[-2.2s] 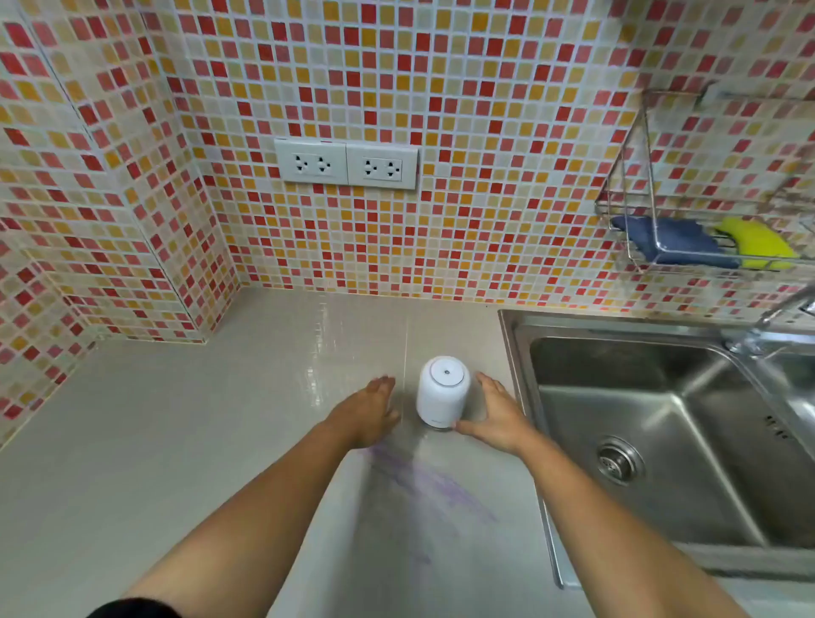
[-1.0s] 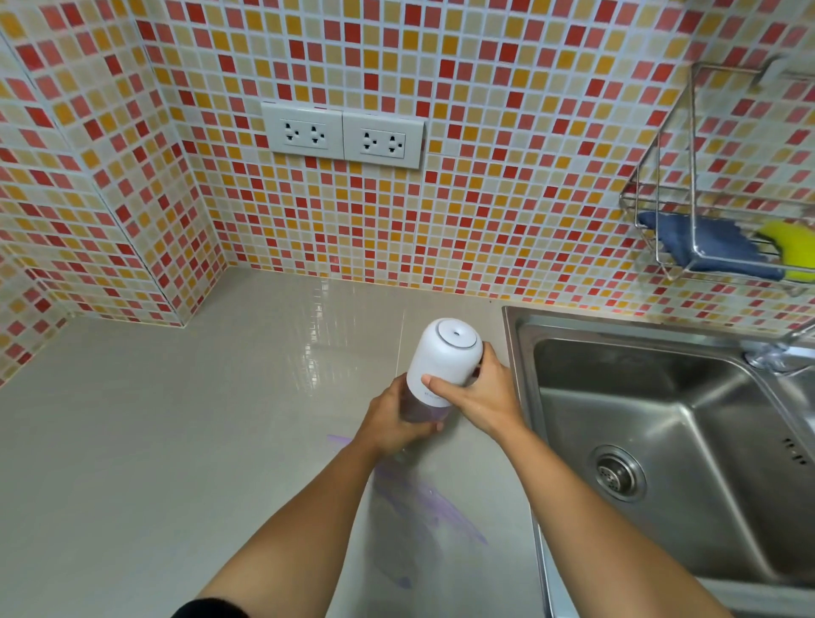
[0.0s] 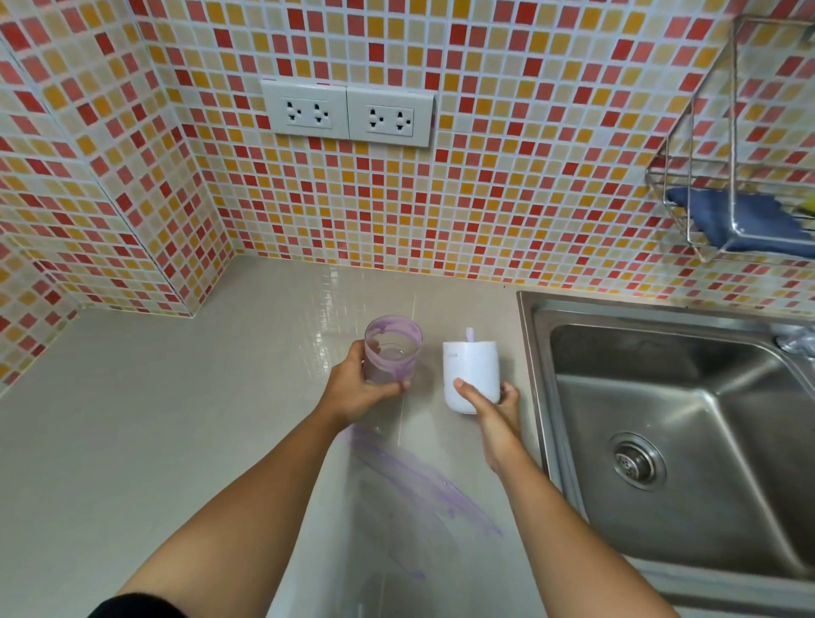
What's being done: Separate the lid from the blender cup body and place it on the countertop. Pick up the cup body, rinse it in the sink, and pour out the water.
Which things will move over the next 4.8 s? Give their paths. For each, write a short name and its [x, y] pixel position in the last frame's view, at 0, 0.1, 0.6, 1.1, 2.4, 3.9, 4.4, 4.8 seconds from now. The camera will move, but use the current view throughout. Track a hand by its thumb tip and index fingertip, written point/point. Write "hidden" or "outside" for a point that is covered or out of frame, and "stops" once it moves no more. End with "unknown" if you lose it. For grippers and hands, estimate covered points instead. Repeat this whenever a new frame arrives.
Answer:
white blender lid: [471, 376] [474, 379] [457, 386] [449, 400] stops
clear blender cup body: [392, 349] [391, 348] [376, 321] [547, 224] [741, 395] [814, 382] [807, 376] [814, 386]
purple-stained stirring rod: [470, 335] [482, 352] [456, 385] [477, 396] hidden hidden hidden hidden
left hand: [409, 385]/[383, 344] [408, 382]/[381, 342] [397, 354]/[368, 315] [592, 275]/[552, 210] [689, 398]/[740, 378] outside/[798, 374] outside/[796, 370] outside/[801, 374]
right hand: [454, 386]/[487, 377] [447, 395]/[485, 373] [430, 428]/[465, 376] [587, 412]/[616, 368] outside outside outside outside

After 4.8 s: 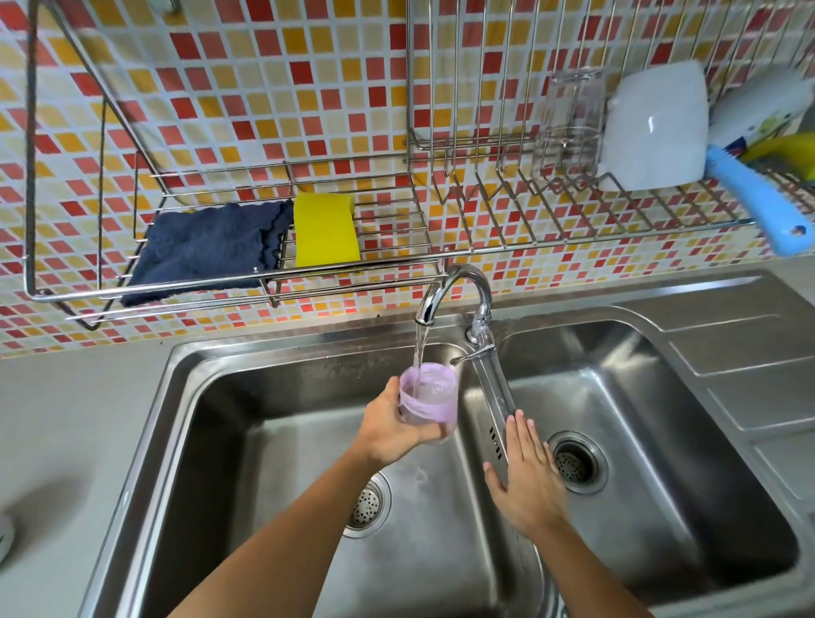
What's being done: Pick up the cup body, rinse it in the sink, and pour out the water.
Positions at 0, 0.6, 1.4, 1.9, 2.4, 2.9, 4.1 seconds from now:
clear blender cup body: [428, 399] [418, 402] [411, 394] [402, 392] [394, 394] [401, 411] [375, 389]
chrome faucet handle: [471, 356] [471, 356] [471, 356] [471, 356] [465, 353] [501, 348] [484, 348]
left hand: [449, 432]/[425, 384] [438, 438]/[416, 392] [430, 434]/[404, 389] [422, 431]/[395, 386] [411, 431]/[386, 385] [416, 452]/[389, 407] [343, 407]/[369, 357]
right hand: [491, 463]/[514, 416] [491, 463]/[513, 416] [491, 462]/[514, 414] [501, 445]/[512, 413] [476, 373]/[457, 347] [501, 354]/[511, 337] [496, 430]/[510, 398]

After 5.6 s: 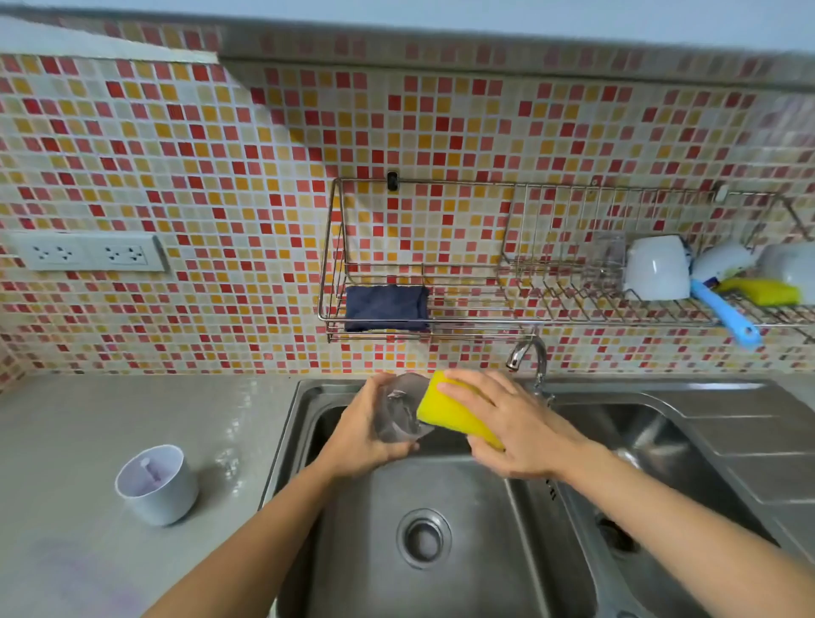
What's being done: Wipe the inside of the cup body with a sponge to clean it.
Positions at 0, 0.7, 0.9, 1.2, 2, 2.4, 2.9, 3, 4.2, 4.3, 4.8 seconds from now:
clear blender cup body: [404, 408] [412, 444] [411, 451] [417, 439] [436, 448] [454, 426] [451, 425] [453, 423] [460, 424] [460, 429] [461, 434]
yellow sponge: [452, 408] [438, 460] [437, 469] [434, 475] [459, 461] [457, 442] [464, 449] [456, 444] [476, 442] [477, 446] [479, 453]
left hand: [423, 448]/[399, 378] [417, 494]/[414, 399] [415, 501]/[424, 408] [415, 480]/[412, 402] [441, 491]/[451, 403] [458, 468]/[452, 390] [455, 471]/[451, 392] [456, 468]/[447, 389] [469, 475]/[463, 382] [466, 480]/[467, 380] [469, 487]/[467, 390]
right hand: [469, 436]/[442, 380] [450, 462]/[434, 465] [447, 465]/[446, 479] [448, 508]/[425, 476] [467, 452]/[463, 461] [488, 466]/[485, 479] [480, 485]/[475, 466] [482, 489]/[480, 471] [498, 458]/[496, 466] [502, 456]/[499, 465] [505, 465]/[502, 473]

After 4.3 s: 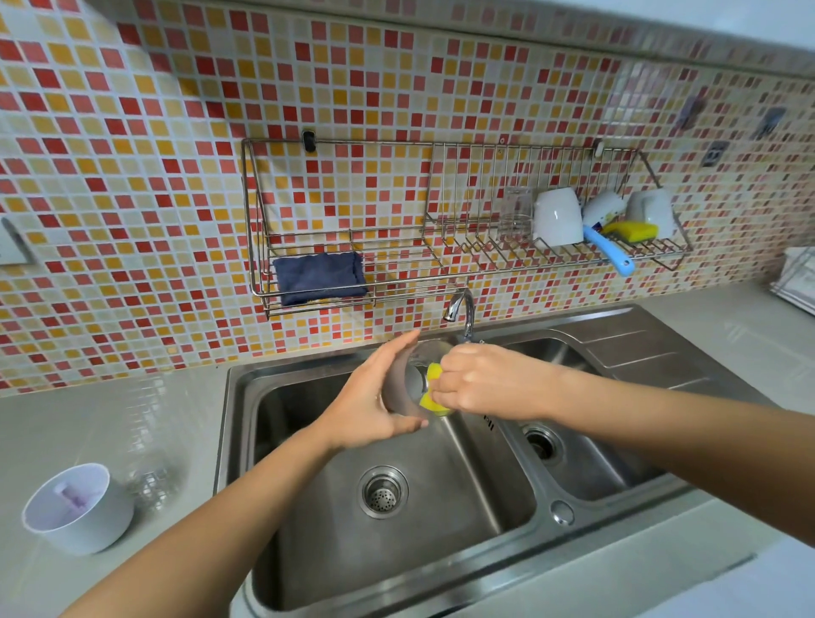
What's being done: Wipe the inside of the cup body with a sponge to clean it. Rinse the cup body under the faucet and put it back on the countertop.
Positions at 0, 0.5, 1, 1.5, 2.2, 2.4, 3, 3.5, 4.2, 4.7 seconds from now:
clear blender cup body: [419, 377] [420, 382] [419, 394] [424, 395] [422, 405] [420, 396] [420, 383] [391, 368] [385, 370] [429, 373]
yellow sponge: [434, 390] [438, 396] [439, 402] [439, 401] [443, 407] [434, 408] [437, 403] [421, 233] [385, 266] [394, 268]
left hand: [431, 421]/[419, 333] [434, 427]/[421, 341] [433, 435]/[424, 347] [435, 434]/[425, 350] [421, 436]/[421, 349] [429, 428]/[414, 358] [422, 416]/[389, 357] [413, 402]/[371, 353] [412, 401]/[371, 352] [458, 394]/[427, 364]
right hand: [457, 394]/[457, 402] [461, 401]/[460, 408] [465, 406]/[467, 415] [463, 411]/[466, 419] [452, 403]/[467, 413] [447, 407]/[445, 417] [442, 422]/[421, 396] [420, 237]/[424, 213] [407, 230]/[411, 211] [498, 366]/[508, 340]

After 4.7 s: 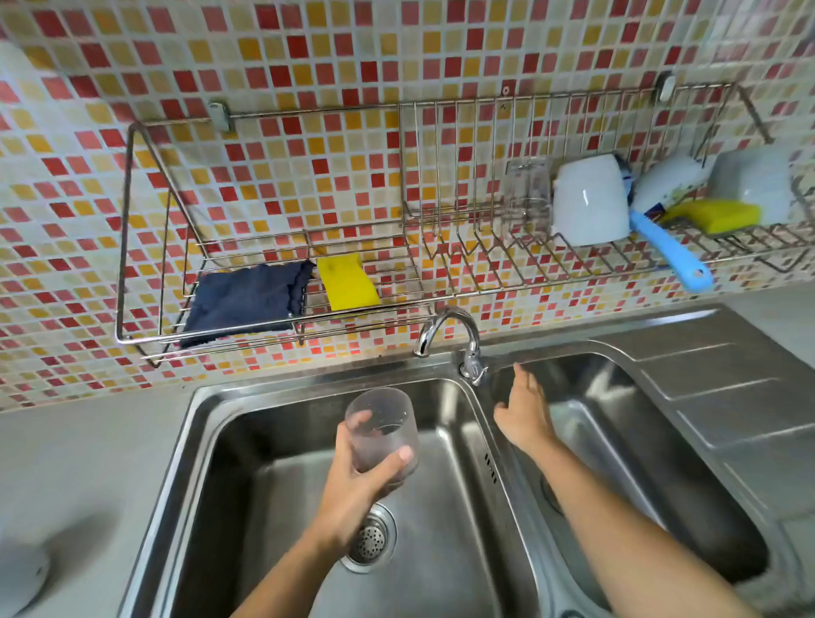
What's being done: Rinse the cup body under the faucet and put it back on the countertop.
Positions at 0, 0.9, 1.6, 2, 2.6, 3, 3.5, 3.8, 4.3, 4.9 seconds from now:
clear blender cup body: [382, 433] [422, 395] [420, 402] [422, 415] [424, 412] [423, 399] [416, 396] [409, 417] [361, 448] [341, 464]
chrome faucet handle: [479, 375] [479, 375] [479, 375] [479, 375] [479, 375] [460, 384] [476, 366] [481, 375] stops
left hand: [417, 469]/[384, 418] [448, 427]/[412, 386] [436, 388]/[403, 396] [444, 425]/[411, 398] [444, 431]/[415, 401] [441, 429]/[414, 394] [438, 427]/[414, 391] [429, 447]/[409, 407] [364, 482]/[376, 422] [348, 478]/[345, 418]
right hand: [504, 404]/[521, 366] [482, 464]/[492, 434] [492, 528]/[503, 459] [493, 527]/[503, 460] [527, 438]/[531, 420] [482, 393]/[450, 367] [481, 365]/[475, 356] [470, 416]/[492, 397] [484, 457]/[496, 426] [452, 467]/[464, 429]

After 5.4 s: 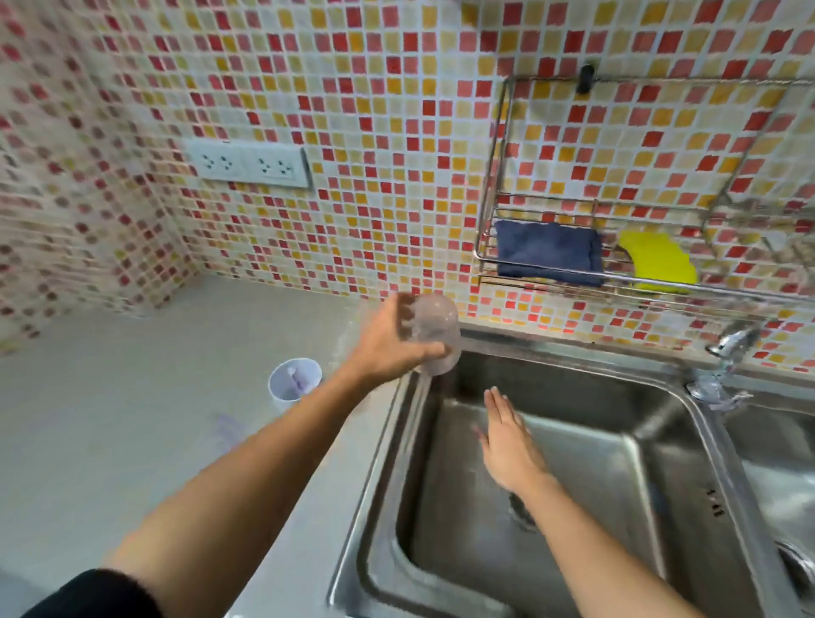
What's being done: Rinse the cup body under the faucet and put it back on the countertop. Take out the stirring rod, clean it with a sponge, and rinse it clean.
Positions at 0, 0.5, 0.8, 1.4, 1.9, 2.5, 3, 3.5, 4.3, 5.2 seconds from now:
clear blender cup body: [432, 334] [247, 340] [247, 368] stops
yellow sponge: [657, 260] [657, 260] [657, 260] [657, 260] [657, 260] [657, 260] [657, 260] [641, 251] [628, 344] [648, 388]
purple-stained stirring rod: [295, 380] [295, 380] [295, 380] [290, 384] [289, 385] [292, 386] [296, 339] [486, 365] [604, 361] [634, 402]
left hand: [452, 347]/[423, 298] [261, 354]/[236, 322] [258, 387]/[236, 345] [285, 371]/[298, 368] [288, 374]/[281, 372] [286, 377]/[280, 372] [290, 310]/[272, 327] [478, 330]/[461, 357] [580, 355]/[594, 376] [624, 397]/[636, 408]
right hand: [477, 418]/[490, 384] [335, 427]/[374, 399] [332, 423]/[374, 393] [272, 406]/[303, 359] [274, 404]/[307, 364] [275, 406]/[306, 367] [321, 393]/[349, 338] [626, 244]/[651, 217] [676, 367]/[703, 300] [674, 413]/[690, 359]

